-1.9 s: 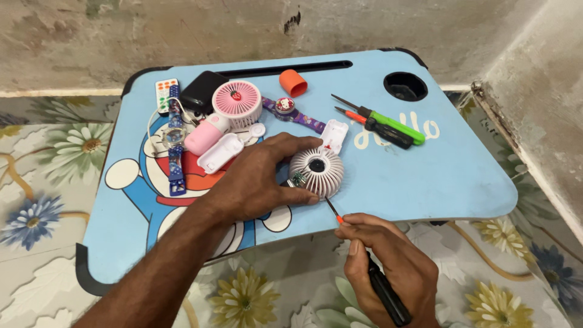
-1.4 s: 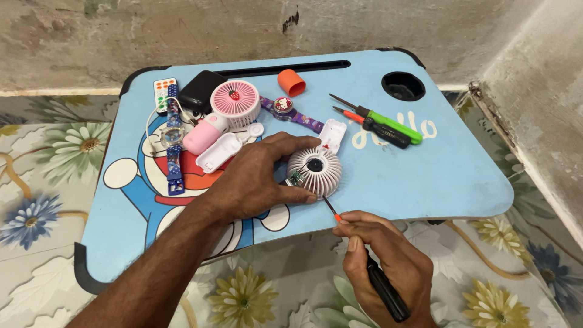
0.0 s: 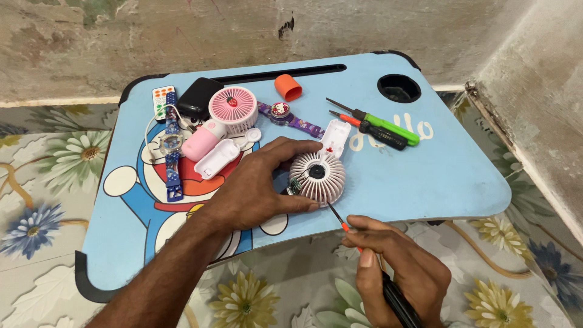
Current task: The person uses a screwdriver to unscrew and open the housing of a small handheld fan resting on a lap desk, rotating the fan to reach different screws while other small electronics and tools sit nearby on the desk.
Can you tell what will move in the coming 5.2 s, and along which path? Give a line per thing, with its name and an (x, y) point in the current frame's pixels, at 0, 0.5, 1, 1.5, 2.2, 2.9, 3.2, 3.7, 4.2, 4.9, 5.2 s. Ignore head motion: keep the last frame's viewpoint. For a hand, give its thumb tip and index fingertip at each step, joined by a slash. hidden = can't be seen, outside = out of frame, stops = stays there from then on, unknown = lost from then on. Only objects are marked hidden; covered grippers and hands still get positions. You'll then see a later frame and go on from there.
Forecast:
white handheld fan with orange grille: (318, 175) (317, 176) (316, 174) (320, 172) (324, 178) (319, 175) (314, 172) (314, 172) (316, 170) (305, 187) (306, 189)
screwdriver with black handle and orange shaft: (379, 270) (372, 265) (367, 261) (381, 261) (381, 261) (389, 254) (387, 253) (383, 247) stops
left hand: (314, 213)/(319, 145) (313, 215)/(321, 148) (313, 213)/(320, 146) (321, 209)/(315, 145) (293, 209)/(327, 165) (310, 206)/(319, 160) (312, 200)/(315, 158) (283, 191)/(322, 168) (316, 203)/(326, 176) (314, 176)/(309, 162) (312, 170)/(306, 162)
right hand: (366, 246)/(357, 237) (361, 243)/(354, 228) (354, 241)/(348, 229) (369, 237)/(357, 225) (363, 240)/(360, 226) (371, 232)/(371, 219) (370, 231)/(369, 219) (366, 232)/(368, 219) (367, 230)/(368, 219) (365, 231)/(366, 220) (361, 234)/(368, 218)

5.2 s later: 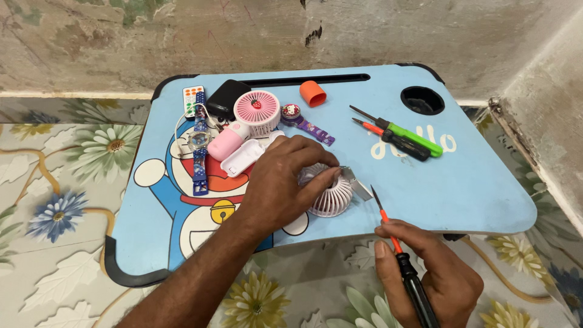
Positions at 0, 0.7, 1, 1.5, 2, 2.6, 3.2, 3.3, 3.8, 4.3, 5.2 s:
white handheld fan with orange grille: (329, 193) (331, 191) (334, 192) (335, 191) (335, 193) (333, 192) (333, 192) (335, 192) (337, 185) (339, 159) (341, 182)
screwdriver with black handle and orange shaft: (403, 258) (398, 270) (395, 272) (393, 271) (397, 271) (394, 272) (396, 271) (398, 272) (417, 273) (422, 245) (458, 243)
left hand: (336, 175)/(330, 167) (333, 173)/(332, 161) (334, 173)/(334, 162) (334, 174)/(333, 160) (334, 176)/(333, 163) (334, 177)/(333, 164) (337, 176)/(335, 163) (342, 177)/(338, 158) (352, 227)/(347, 152) (332, 128)/(344, 136) (339, 158)/(350, 147)
right hand: (383, 242)/(390, 226) (375, 249)/(372, 239) (372, 246)/(371, 233) (374, 246)/(370, 243) (379, 243)/(373, 246) (378, 245)/(371, 250) (383, 243)/(371, 239) (387, 242)/(375, 238) (410, 241)/(394, 241) (406, 225)/(400, 217) (458, 226)/(427, 216)

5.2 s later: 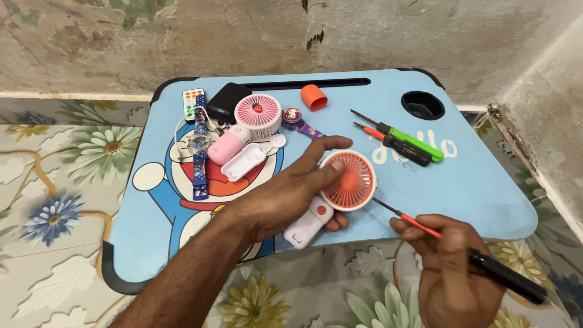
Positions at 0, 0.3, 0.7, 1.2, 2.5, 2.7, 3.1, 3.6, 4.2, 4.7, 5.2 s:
white handheld fan with orange grille: (341, 187) (347, 191) (348, 196) stops
screwdriver with black handle and orange shaft: (457, 249) (455, 249) (447, 254) (442, 252) (438, 239) (435, 238) (450, 258) (446, 254) (446, 245) (447, 251) (463, 271)
left hand: (339, 163)/(350, 151) (342, 217)/(359, 160) (331, 238)/(358, 161) (343, 241)/(362, 168) (352, 237)/(367, 165) (351, 238)/(365, 166) (348, 238)/(365, 167) stops
right hand: (457, 231)/(426, 221) (467, 239)/(419, 233) (442, 235)/(407, 233) (432, 236)/(406, 236) (437, 225)/(407, 227) (436, 224)/(407, 227) (436, 237)/(412, 239) (431, 235)/(404, 237) (444, 230)/(410, 232) (437, 232)/(408, 237) (441, 242)/(424, 244)

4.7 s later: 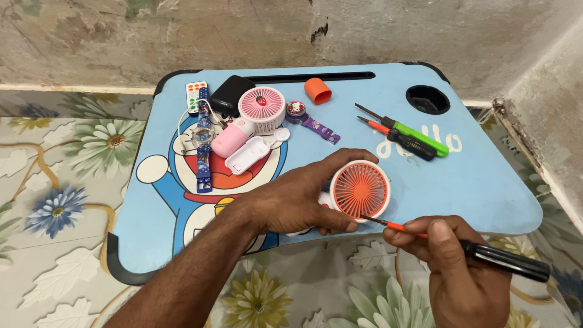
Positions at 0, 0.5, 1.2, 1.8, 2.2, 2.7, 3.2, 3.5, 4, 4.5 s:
screwdriver with black handle and orange shaft: (454, 244) (470, 264) (445, 257) (428, 260) (427, 261) (402, 270) (428, 256) (428, 255) (435, 268) (412, 256)
left hand: (351, 232)/(373, 161) (351, 230)/(371, 160) (342, 223)/(368, 154) (338, 226)/(367, 154) (339, 223)/(369, 154) (339, 223)/(367, 154) (340, 224)/(368, 155) (340, 224)/(369, 156) (342, 201)/(364, 146) (340, 204)/(369, 152)
right hand: (444, 225)/(414, 230) (448, 235)/(430, 237) (434, 238)/(407, 229) (411, 237)/(391, 229) (413, 233)/(392, 230) (384, 242)/(380, 230) (425, 228)/(395, 226) (429, 228)/(397, 226) (425, 237)/(405, 231) (400, 244)/(402, 225)

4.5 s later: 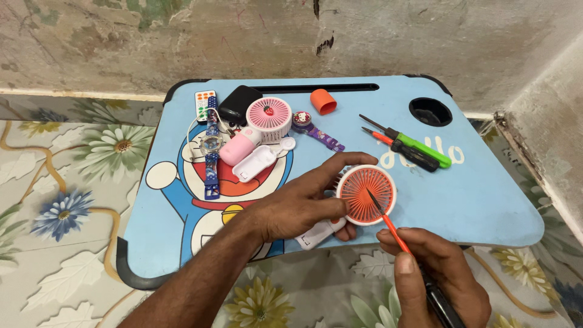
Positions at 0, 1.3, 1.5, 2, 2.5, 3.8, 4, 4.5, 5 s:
white handheld fan with orange grille: (360, 198) (348, 185) (350, 184) (354, 189) (358, 188) (360, 195) stops
screwdriver with black handle and orange shaft: (416, 266) (404, 244) (390, 236) (381, 244) (390, 243) (396, 252) (397, 250) (403, 249) (403, 250)
left hand: (345, 213)/(374, 162) (349, 198)/(347, 143) (346, 196)/(346, 142) (344, 210)/(345, 151) (353, 221)/(357, 147) (355, 227)/(359, 154) stops
right hand: (405, 254)/(406, 235) (393, 264)/(395, 232) (383, 271)/(389, 229) (374, 253)/(378, 228) (386, 259)/(383, 232) (397, 271)/(394, 242) (398, 266)/(397, 238) (410, 270)/(404, 237) (404, 268)/(402, 238)

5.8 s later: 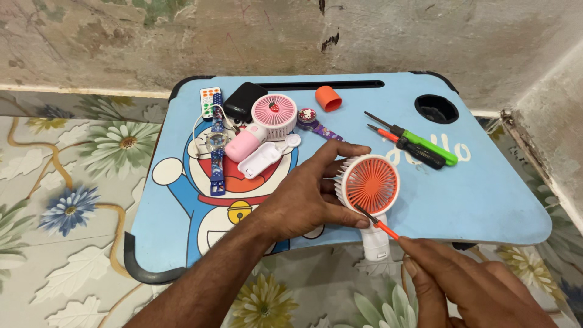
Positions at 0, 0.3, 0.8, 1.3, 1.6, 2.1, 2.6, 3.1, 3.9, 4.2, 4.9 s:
screwdriver with black handle and orange shaft: (412, 250) (412, 247) (413, 247) (432, 240) (427, 240) (423, 240) (417, 243) (408, 250) (405, 249) (399, 252) (406, 251)
left hand: (364, 228)/(366, 154) (363, 228)/(364, 153) (364, 229)/(366, 152) (361, 205)/(360, 149) (361, 214)/(364, 140) (362, 219)/(365, 149) (364, 222)/(362, 149) stops
right hand: (412, 268)/(408, 238) (413, 265)/(410, 241) (416, 271)/(413, 240) (432, 261)/(434, 232) (422, 256)/(426, 222) (415, 259)/(417, 225) (415, 262)/(418, 236) (408, 266)/(407, 238) (405, 262)/(403, 235) (399, 265)/(397, 239) (408, 261)/(404, 237)

